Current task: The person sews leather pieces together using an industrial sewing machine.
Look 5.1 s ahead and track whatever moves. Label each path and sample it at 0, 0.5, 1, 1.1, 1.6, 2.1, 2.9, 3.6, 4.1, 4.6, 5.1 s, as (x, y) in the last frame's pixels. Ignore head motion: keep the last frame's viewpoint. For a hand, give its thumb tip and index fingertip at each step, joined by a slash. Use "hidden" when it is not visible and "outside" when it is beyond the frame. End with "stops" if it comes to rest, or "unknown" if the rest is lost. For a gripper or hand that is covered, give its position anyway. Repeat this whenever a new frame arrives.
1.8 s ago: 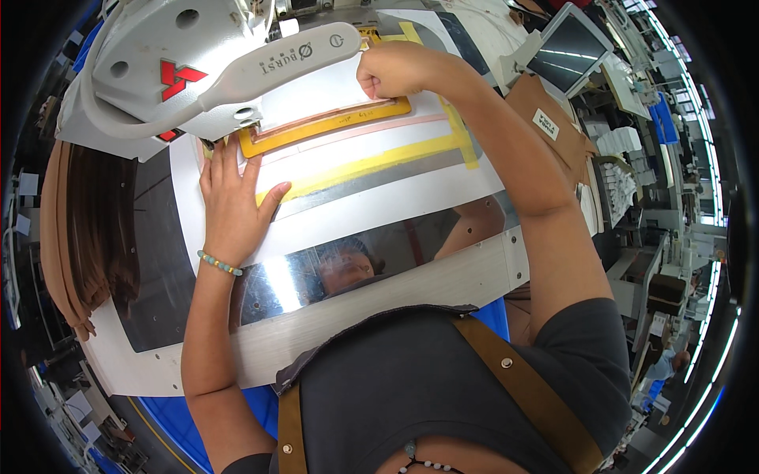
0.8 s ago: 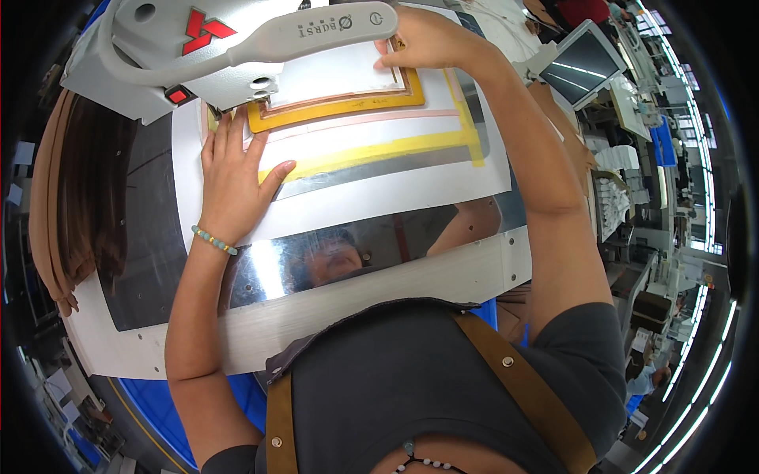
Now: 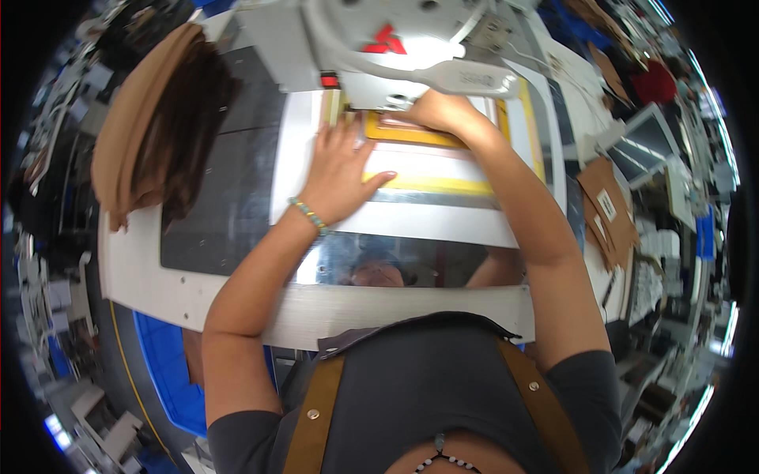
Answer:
large brown leather panel: (133, 109) (122, 119) (142, 101) (146, 102) (215, 137) (227, 130) (238, 156) (271, 145) (390, 127) (420, 112) (436, 109)
large brown leather panel: hidden hidden hidden hidden hidden hidden (178, 224) (226, 138) stops
left hand: (391, 174)/(373, 135) (155, 93)/(152, 88) (131, 84)/(130, 86) (159, 108)/(156, 105) (229, 160)/(231, 159) (211, 145)/(216, 148) (250, 234)/(249, 218) (213, 240)/(212, 227) (302, 181)/(313, 164) (321, 156)/(333, 139) (326, 153)/(343, 136)
right hand: (389, 112)/(404, 90) (491, 110)/(497, 115) (490, 115)/(497, 120) (486, 115)/(492, 119) (328, 206)/(310, 184) (260, 198)/(250, 156) (326, 170)/(312, 158) (376, 168)/(373, 167) (505, 178)/(500, 167) (525, 173)/(522, 167) (535, 178)/(533, 168)

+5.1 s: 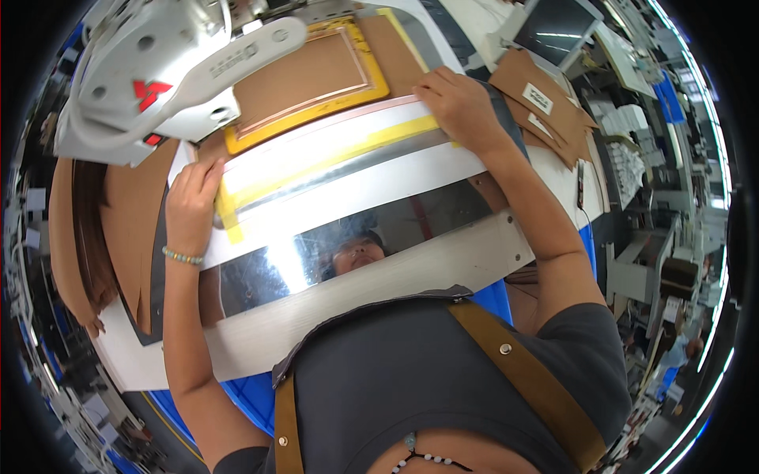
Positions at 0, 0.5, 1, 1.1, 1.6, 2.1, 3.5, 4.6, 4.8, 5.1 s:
large brown leather panel: (304, 83) (301, 80) (391, 59) stops
small brown pocket piece with white label: (537, 98) (537, 98) (537, 98) (537, 98) (537, 98) (537, 98) (291, 90) (295, 85) (308, 79) (304, 79)
left hand: (212, 183)/(218, 160) (226, 194)/(213, 158) (229, 191)/(213, 162) (230, 191)/(215, 163) (230, 193)/(217, 165) (216, 190)/(210, 161) (234, 111)/(243, 90) (218, 123)/(220, 97) (227, 107)/(230, 83) (222, 82)/(231, 67)
right hand: (433, 101)/(426, 92) (417, 125)/(412, 91) (422, 120)/(417, 89) (423, 119)/(416, 88) (424, 121)/(419, 91) (513, 69)/(509, 55) (297, 80)/(287, 81) (273, 109)/(245, 122) (280, 111)/(253, 124) (276, 111)/(256, 122)

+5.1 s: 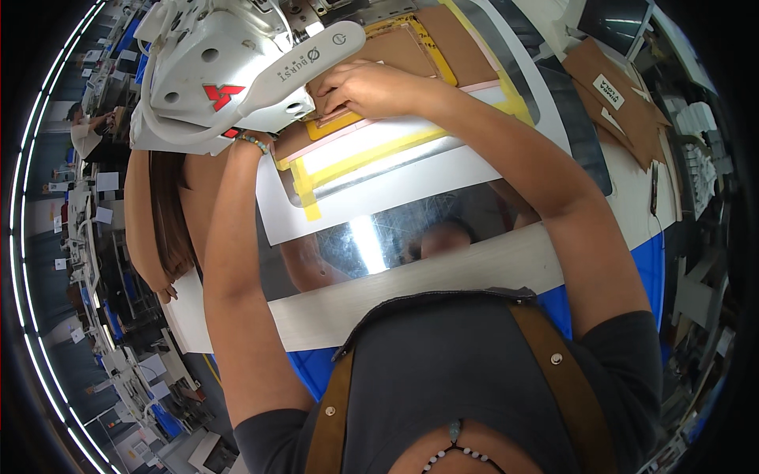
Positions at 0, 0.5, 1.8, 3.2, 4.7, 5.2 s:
large brown leather panel: (457, 47) (457, 47) (384, 138) (382, 132) (306, 163) (289, 171)
small brown pocket piece with white label: (370, 71) (359, 70) (382, 130) (383, 130) (292, 168) (282, 178)
left hand: (288, 78)/(295, 63) (292, 89)/(290, 71) (297, 171)/(300, 159) (353, 161)/(348, 126) (349, 156)/(339, 126) (306, 190)/(309, 165)
right hand: (345, 103)/(326, 114) (338, 108)/(324, 115) (372, 123)/(348, 126) (449, 103)/(419, 88) (418, 140)/(405, 120) (379, 187)/(357, 175)

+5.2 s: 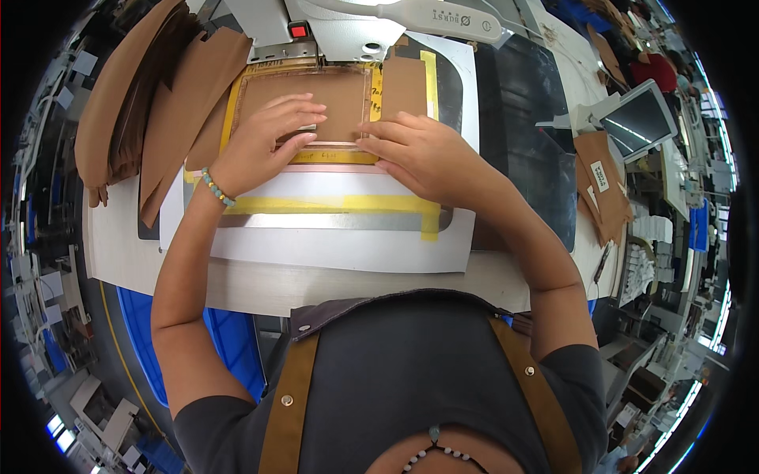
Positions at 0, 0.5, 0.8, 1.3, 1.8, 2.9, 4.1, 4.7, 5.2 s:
large brown leather panel: (308, 109) (291, 110) (294, 103) (300, 90) (311, 70) (332, 64) (427, 69) (251, 63) (154, 274)
small brown pocket piece with white label: (302, 111) (286, 110) (287, 102) (291, 91) (295, 70) (318, 61) (428, 69) (221, 227) (161, 306)
left hand: (303, 139)/(319, 117) (323, 161)/(341, 137) (325, 162)/(345, 139) (323, 142)/(344, 118) (327, 104)/(344, 87) (170, 97)/(168, 82) (307, 61)/(298, 42) (245, 46)/(231, 48) (140, 340)/(146, 338)
right hand: (382, 166)/(367, 146) (376, 165)/(355, 154) (373, 163)/(355, 147) (382, 134)/(376, 121) (400, 113)/(395, 104) (427, 158)/(422, 147) (392, 130)/(396, 122) (421, 118)/(409, 108) (418, 121)/(408, 115)

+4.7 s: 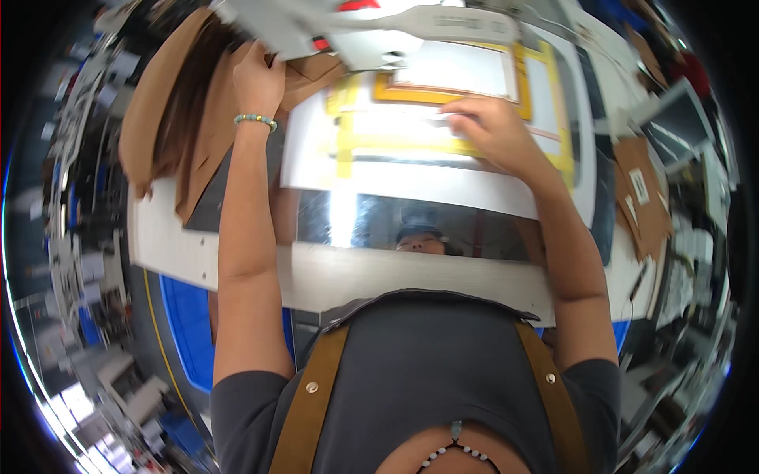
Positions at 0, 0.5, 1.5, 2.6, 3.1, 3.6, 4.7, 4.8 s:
large brown leather panel: (282, 73) (197, 263) hidden hidden hidden hidden hidden hidden
large brown leather panel: (211, 136) (211, 136) (211, 136) (211, 136) (211, 136) (211, 136) (270, 129) (271, 129)
small brown pocket piece with white label: (264, 224) (201, 293) hidden hidden hidden hidden hidden hidden
left hand: (283, 51)/(269, 53) (178, 324)/(185, 322) (282, 147)/(292, 123) (384, 135)/(373, 95) (384, 135)/(375, 96) (383, 132)/(371, 97) (219, 150)/(214, 126) (208, 151)/(202, 129)
right hand: (458, 121)/(447, 111) (456, 125)/(447, 118) (454, 62)/(442, 61) (503, 94)/(501, 94) (510, 101)/(502, 103) (513, 88)/(509, 94) (366, 147)/(356, 138) (367, 147)/(357, 138)

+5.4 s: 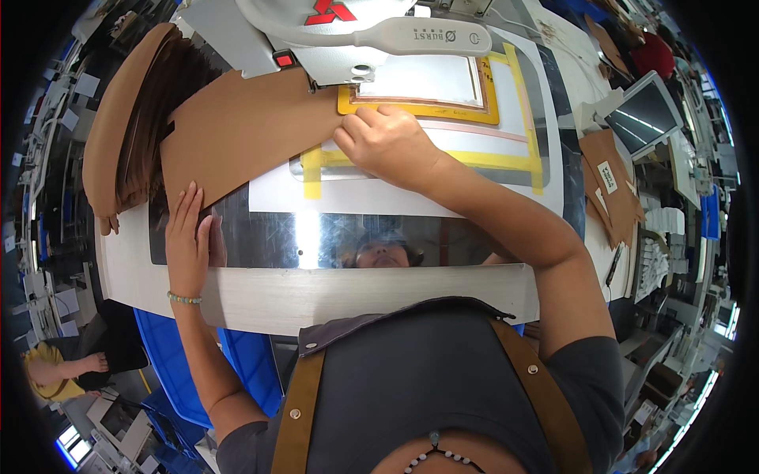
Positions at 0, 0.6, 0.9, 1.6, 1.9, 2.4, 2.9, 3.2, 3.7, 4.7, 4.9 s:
large brown leather panel: (251, 128) (406, 78) (421, 79) (412, 82) stops
small brown pocket piece with white label: (606, 178) (606, 178) (606, 178) (606, 178) (606, 178) (606, 178) (602, 171) (582, 118) (407, 78) stops
left hand: (205, 217)/(198, 189) (316, 143)/(324, 101) (317, 158)/(322, 114) (290, 144)/(287, 108) (308, 154)/(299, 114) (288, 155)/(292, 118) (285, 154)/(286, 118) (288, 137)/(290, 107) (322, 101)/(325, 85) (338, 70)/(354, 57) (334, 67)/(348, 55)
right hand: (360, 142)/(358, 140) (506, 141)/(505, 137) (518, 145)/(518, 131) (505, 157)/(514, 126) (511, 157)/(515, 127) (503, 157)/(512, 131) (607, 168)/(611, 174) (583, 114)/(579, 107) (413, 75)/(401, 70) (402, 87)/(388, 77) (390, 104)/(360, 98)

